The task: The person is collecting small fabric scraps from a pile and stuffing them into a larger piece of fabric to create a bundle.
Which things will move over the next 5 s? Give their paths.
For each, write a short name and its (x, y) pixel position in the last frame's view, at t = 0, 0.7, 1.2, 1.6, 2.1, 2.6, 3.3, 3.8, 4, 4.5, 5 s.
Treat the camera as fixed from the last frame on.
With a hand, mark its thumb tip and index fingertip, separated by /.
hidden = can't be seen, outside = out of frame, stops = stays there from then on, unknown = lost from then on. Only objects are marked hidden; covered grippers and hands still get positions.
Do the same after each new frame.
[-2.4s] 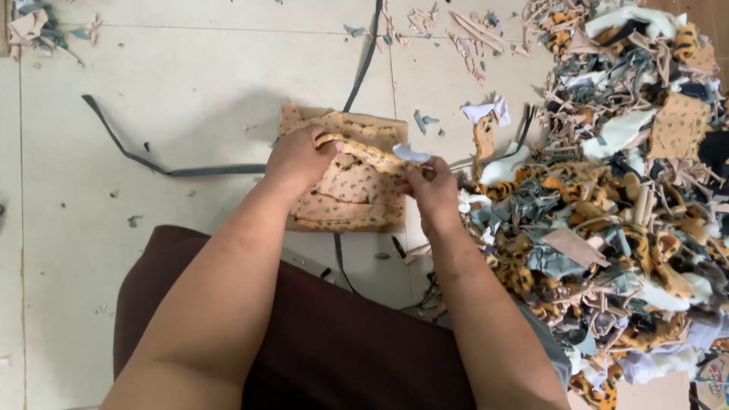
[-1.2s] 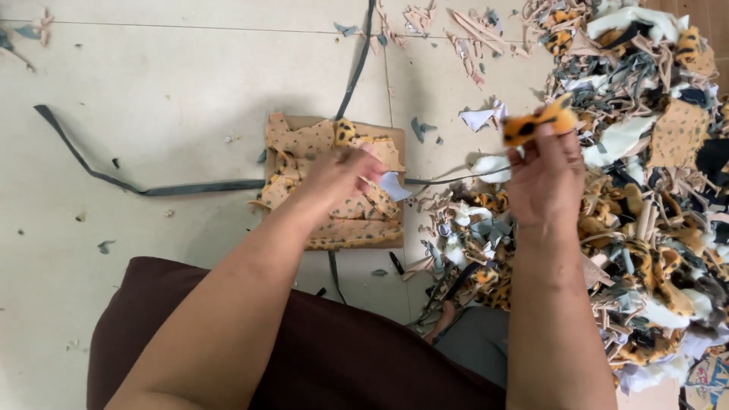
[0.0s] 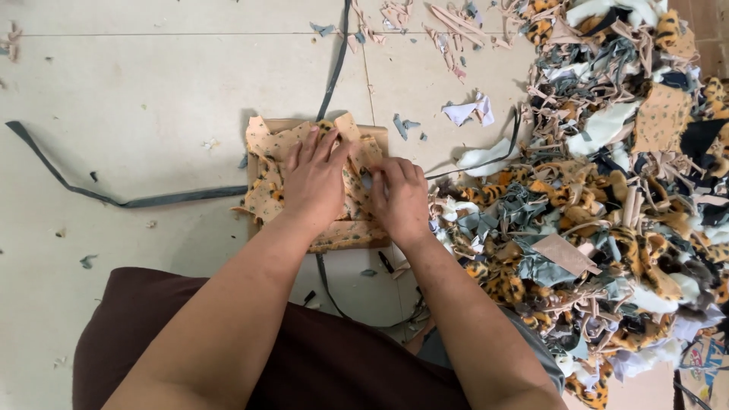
bunch of grey, tan and orange scraps: (547, 245) (547, 245) (547, 245) (547, 245) (632, 262) outside (485, 226) (314, 195) (317, 192) (324, 191) (299, 189)
left hand: (333, 173)/(348, 146) (343, 178)/(339, 138) (341, 185)/(331, 145) (474, 244)/(492, 217) (558, 224)/(573, 202) (687, 348)/(706, 241) (414, 182)/(463, 199) (263, 184)/(261, 145) (310, 202)/(296, 163) (285, 160)/(280, 144) (270, 143)/(269, 128)
right hand: (381, 177)/(375, 167) (352, 187)/(352, 153) (339, 199)/(348, 161) (519, 232)/(541, 198) (667, 257)/(671, 240) outside (577, 189)/(571, 170) (345, 178)/(345, 171) (349, 193)/(360, 174) (385, 171)/(375, 161) (310, 148)/(305, 137)

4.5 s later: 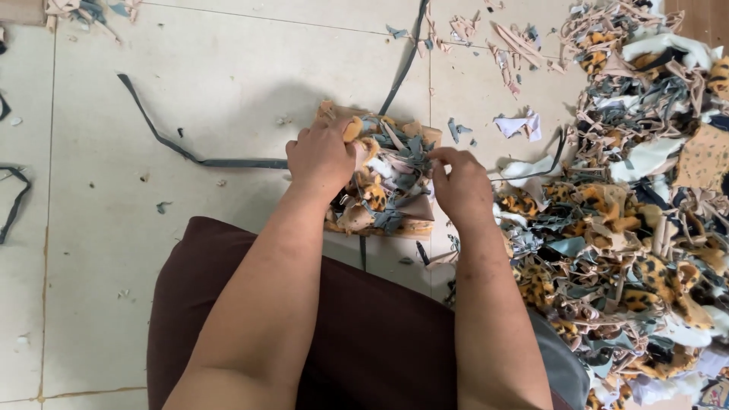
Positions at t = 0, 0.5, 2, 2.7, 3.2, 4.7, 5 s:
bunch of grey, tan and orange scraps: (382, 177) (361, 172) (382, 174) (372, 171) (372, 169) (346, 153) (346, 153)
bunch of pink strips and leopard scraps: hidden hidden hidden hidden hidden (618, 338) (603, 327)
left hand: (352, 142)/(347, 129) (343, 125)/(342, 113) (360, 147)/(365, 135) (333, 191)/(318, 181) (329, 166)/(334, 169) (585, 310)/(607, 305) (590, 329)/(590, 322)
right hand: (439, 166)/(430, 156) (375, 135)/(372, 125) (454, 154)/(445, 142) (424, 223)/(417, 216) (400, 226)/(384, 219) (652, 339)/(650, 322) (585, 339)/(623, 314)

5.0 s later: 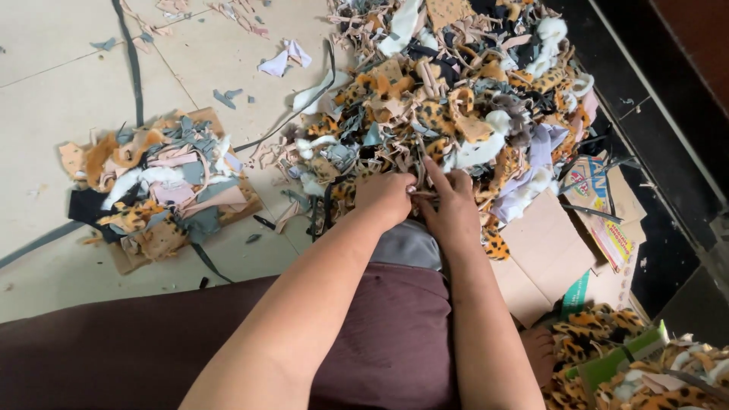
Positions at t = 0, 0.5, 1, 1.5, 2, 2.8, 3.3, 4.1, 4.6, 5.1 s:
bunch of pink strips and leopard scraps: (416, 182) (412, 178) (455, 153) (487, 81) (145, 143) (109, 183) outside (53, 182) (94, 178) (62, 180)
left hand: (410, 191)/(417, 185) (397, 175)/(398, 155) (397, 136)/(420, 117) (478, 146)/(458, 85) (157, 164)/(144, 141) (106, 200)/(110, 204) outside/(15, 129) (48, 162)/(58, 158) (95, 182)/(93, 171) (113, 206)/(123, 207)
right hand: (419, 201)/(427, 161) (412, 180)/(422, 146) (489, 136)/(482, 117) (523, 55)/(529, 36) (212, 108)/(208, 95) (169, 181)/(161, 160) (58, 161)/(60, 144) (127, 135)/(116, 129) (182, 141)/(179, 136) (167, 187)/(162, 175)

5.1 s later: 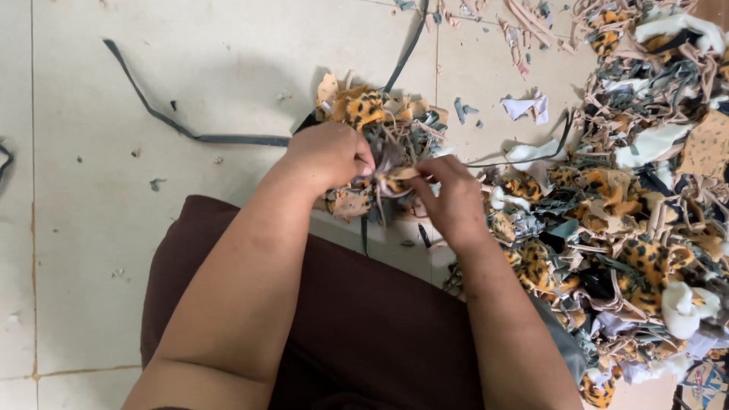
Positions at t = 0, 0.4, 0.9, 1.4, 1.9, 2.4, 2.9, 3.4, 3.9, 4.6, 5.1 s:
grey furry scrap: (390, 154) (390, 154) (381, 166) (441, 120) (439, 127) (413, 153) hidden hidden hidden (427, 158) (427, 158)
left hand: (366, 171)/(366, 173) (327, 176)/(316, 180) (344, 166)/(344, 164) (357, 120)/(384, 117) (385, 148)/(394, 143) (343, 131)/(366, 110) (397, 162)/(381, 119) (373, 134)/(359, 96) (362, 128)/(350, 89) (431, 176)/(443, 131) (569, 286)/(575, 285)
right hand: (410, 180)/(414, 168) (399, 209)/(392, 202) (408, 177)/(391, 162) (451, 120)/(449, 109) (450, 120)/(448, 114) (446, 153)/(436, 125) (377, 161)/(384, 130) (372, 174)/(381, 139) (391, 168)/(397, 132) (445, 226)/(445, 191) (598, 290)/(596, 304)

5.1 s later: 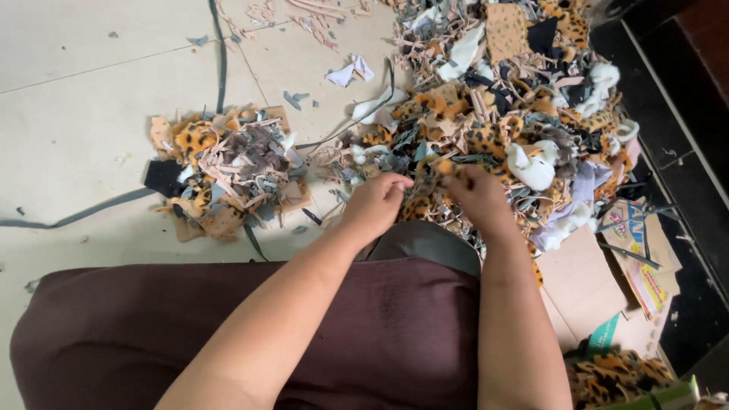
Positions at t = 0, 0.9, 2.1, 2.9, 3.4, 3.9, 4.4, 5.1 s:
narrow leopard-print strip: (431, 180) (269, 154) stops
leopard-print fabric piece: hidden hidden hidden (489, 139) (579, 158) (425, 165) (277, 168) (206, 124)
left hand: (404, 189)/(417, 187) (287, 130)/(297, 154) (254, 106)/(256, 89) (424, 146)/(438, 127) (478, 165)/(484, 159) (417, 173)/(424, 135) (258, 174)/(252, 156) (175, 130)/(171, 113)
right hand: (445, 182)/(453, 195) (279, 173)/(276, 143) (287, 165)/(297, 155) (481, 150)/(502, 126) (605, 147)/(598, 129) (438, 129)/(420, 137) (278, 164)/(285, 158) (236, 91)/(223, 78)

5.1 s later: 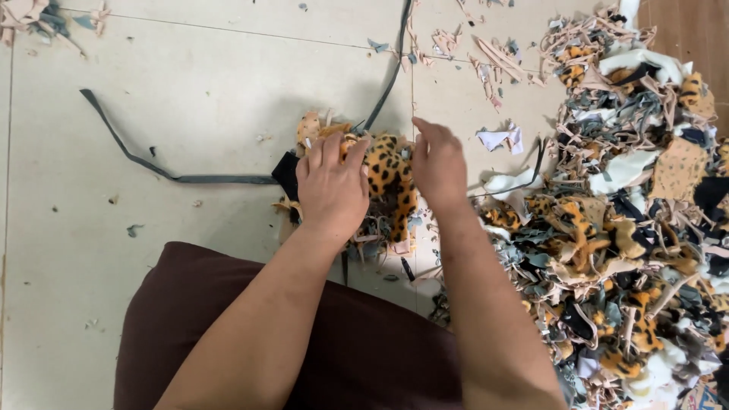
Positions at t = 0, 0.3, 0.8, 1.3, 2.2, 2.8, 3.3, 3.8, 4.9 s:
square leopard-print piece with tan backing: (679, 170) (679, 170) (679, 170) (679, 170) (679, 194) (632, 326) (640, 328) (707, 364) (391, 234)
white fleece scrap: (623, 171) (623, 171) (623, 171) (623, 171) (653, 193) (588, 293) (580, 294) (567, 297) (567, 297)
left hand: (359, 165)/(362, 144) (370, 183)/(368, 156) (412, 199)/(427, 161) (583, 297)/(597, 281) (650, 224)/(660, 205) (618, 363)/(599, 329) (622, 364)/(602, 351) (647, 401)/(650, 394) (403, 249)/(376, 222)
right hand: (421, 140)/(415, 120) (369, 183)/(373, 153) (453, 213)/(464, 182) (575, 306)/(587, 282) (667, 219)/(687, 201) (610, 360)/(638, 347) (662, 373)/(668, 350) outside (421, 255)/(427, 249)

